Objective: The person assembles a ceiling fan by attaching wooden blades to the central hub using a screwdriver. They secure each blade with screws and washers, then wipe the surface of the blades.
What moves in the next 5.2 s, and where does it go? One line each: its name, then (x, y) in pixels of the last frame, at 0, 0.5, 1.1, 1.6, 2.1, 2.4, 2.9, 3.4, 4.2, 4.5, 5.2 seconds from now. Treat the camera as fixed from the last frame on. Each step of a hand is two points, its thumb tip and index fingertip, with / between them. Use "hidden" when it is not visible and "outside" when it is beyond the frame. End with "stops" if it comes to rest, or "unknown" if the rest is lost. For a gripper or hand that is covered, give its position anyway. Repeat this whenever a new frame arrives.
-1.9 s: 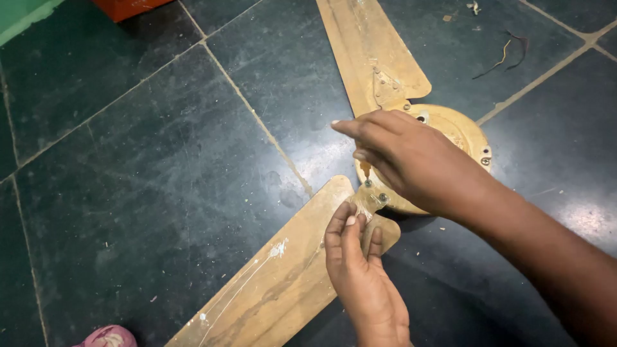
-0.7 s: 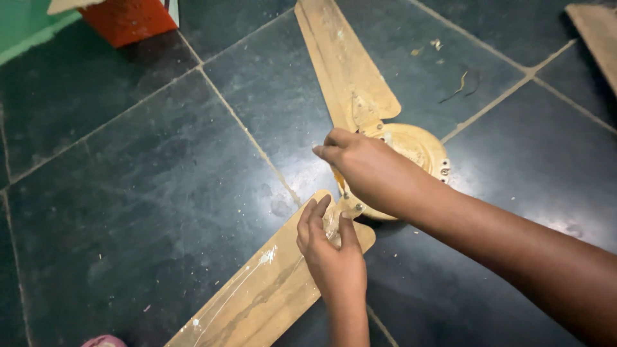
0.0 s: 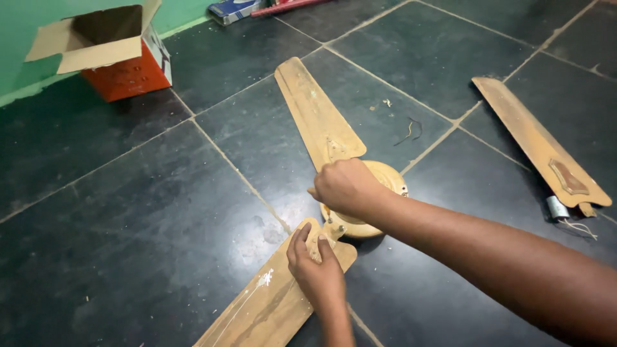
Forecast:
yellow-handled screwdriver: (325, 210) (324, 216) hidden hidden (456, 156) (441, 163) (416, 176) (351, 175) (320, 180) (339, 183) (338, 173)
left hand: (321, 238)/(308, 226) (324, 237)/(298, 231) (353, 227)/(332, 205) (350, 231)/(341, 204) (355, 222)/(347, 193) (431, 213)/(418, 188) (414, 191)/(399, 180) (347, 176)/(344, 168) (313, 186)/(315, 185) (327, 179)/(331, 177) (338, 182)/(326, 171)
right hand: (312, 196)/(332, 192) (304, 201)/(334, 200) (303, 207)/(336, 202) (380, 190)/(386, 178) (473, 167)/(466, 156) (474, 167)/(447, 145) (439, 165)/(416, 159) (364, 160)/(354, 156) (327, 167)/(320, 166) (344, 163)/(334, 156) (343, 164)/(333, 153)

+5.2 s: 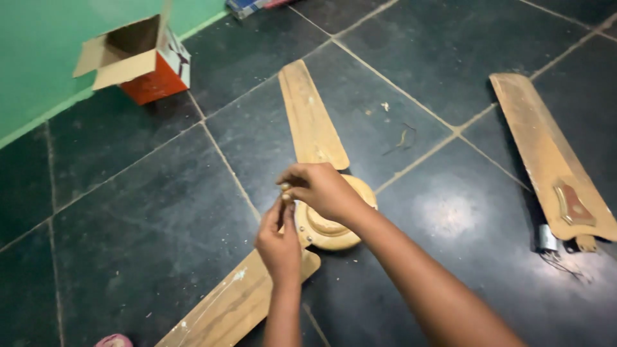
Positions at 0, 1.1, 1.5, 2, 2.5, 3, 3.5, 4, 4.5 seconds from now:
yellow-handled screwdriver: (286, 198) (299, 202) (298, 202) (290, 200) (288, 207) (286, 210) hidden hidden hidden
left hand: (289, 206)/(280, 193) (295, 230)/(288, 216) (296, 228)/(288, 215) (296, 208)/(285, 204) (293, 208)/(281, 206) (294, 214)/(285, 214) (306, 221)/(289, 210) (339, 258)/(296, 214) (335, 254)/(295, 216)
right hand: (287, 192)/(280, 179) (296, 190)/(290, 183) (295, 191)/(289, 184) (283, 208)/(294, 194) (290, 206)/(285, 204) (283, 210)/(287, 194) (293, 199)/(292, 196) (286, 201)/(291, 189) (282, 202)/(293, 202)

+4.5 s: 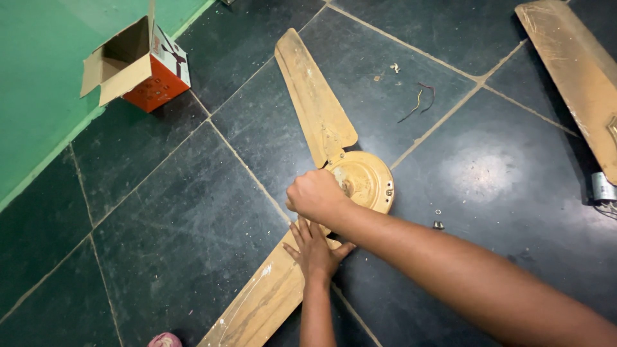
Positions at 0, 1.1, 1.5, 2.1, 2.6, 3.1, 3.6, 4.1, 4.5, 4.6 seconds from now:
left hand: (357, 247)/(310, 213) (300, 207)/(295, 206) (298, 210)/(292, 205) (343, 245)/(311, 210) (347, 250)/(314, 210) (337, 239)/(312, 211) (300, 212)/(296, 209) (299, 210)/(298, 205) (301, 208)/(298, 206) (312, 214)/(303, 206)
right hand: (292, 203)/(304, 201) (282, 202)/(299, 195) (295, 209)/(290, 207) (296, 189)/(298, 187) (289, 194)/(291, 189) (283, 200)/(286, 196) (288, 206)/(292, 203) (293, 205)/(297, 201) stops

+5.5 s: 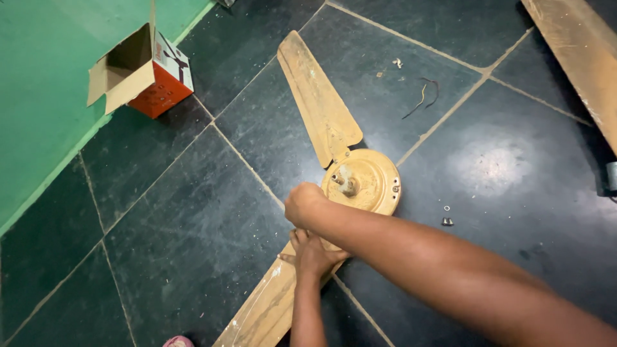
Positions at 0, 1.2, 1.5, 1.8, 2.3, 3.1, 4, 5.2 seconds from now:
yellow-handled screwdriver: hidden (355, 179) (379, 159) (374, 163) (349, 180) (333, 215) hidden hidden
left hand: (357, 255)/(316, 218) (345, 236)/(318, 211) (333, 227)/(328, 215) (333, 226)/(333, 218) (336, 225)/(334, 222) (338, 228)/(333, 222) (336, 230)/(327, 224) (342, 236)/(328, 222)
right hand: (305, 218)/(303, 215) (361, 179)/(353, 164) (383, 169)/(380, 154) (376, 172)/(373, 158) (353, 189)/(344, 174) (345, 208)/(346, 208) (326, 230)/(331, 228) (318, 217)/(319, 212)

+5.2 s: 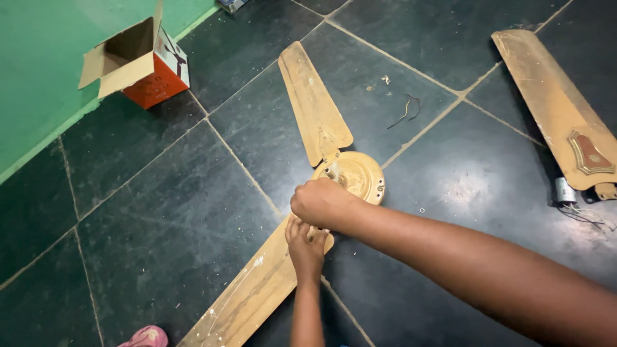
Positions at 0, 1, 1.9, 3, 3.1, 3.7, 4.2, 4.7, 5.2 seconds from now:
yellow-handled screwdriver: hidden hidden hidden (281, 214) (286, 231) (299, 251) (311, 211) (309, 212) hidden
left hand: (327, 232)/(316, 218) (307, 215)/(298, 209) (323, 236)/(299, 218) (291, 269)/(277, 251) (272, 270)/(267, 252) (285, 274)/(283, 262) (327, 276)/(313, 248) (332, 282)/(317, 248) (331, 283)/(316, 248)
right hand: (309, 211)/(310, 206) (286, 212)/(305, 210) (310, 212)/(310, 208) (293, 199)/(318, 202) (294, 212)/(319, 221) (301, 243)/(295, 234) (321, 206)/(313, 204) (317, 207)/(310, 207) (309, 215)/(305, 212)

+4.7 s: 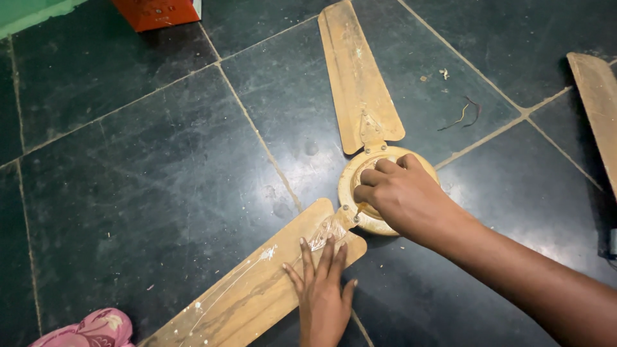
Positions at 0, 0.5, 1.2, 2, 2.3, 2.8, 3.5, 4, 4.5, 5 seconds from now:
yellow-handled screwdriver: (362, 206) hidden hidden (350, 204) (347, 198) (342, 189) (362, 197) (362, 202) hidden hidden
left hand: (355, 283)/(344, 243) (353, 284)/(344, 243) (353, 286)/(343, 242) (353, 286)/(343, 242) (354, 285)/(343, 242) (354, 284)/(344, 242) (355, 283)/(344, 241) (356, 284)/(344, 242) (355, 282)/(344, 242) (332, 263)/(327, 236)
right hand: (375, 203)/(363, 201) (361, 210)/(357, 205) (329, 198)/(352, 191) (353, 209)/(359, 195) (338, 202)/(359, 192) (351, 190)/(350, 182) (380, 202)/(361, 195) (379, 203)/(366, 197) (371, 213)/(359, 206) (344, 209)/(356, 197)

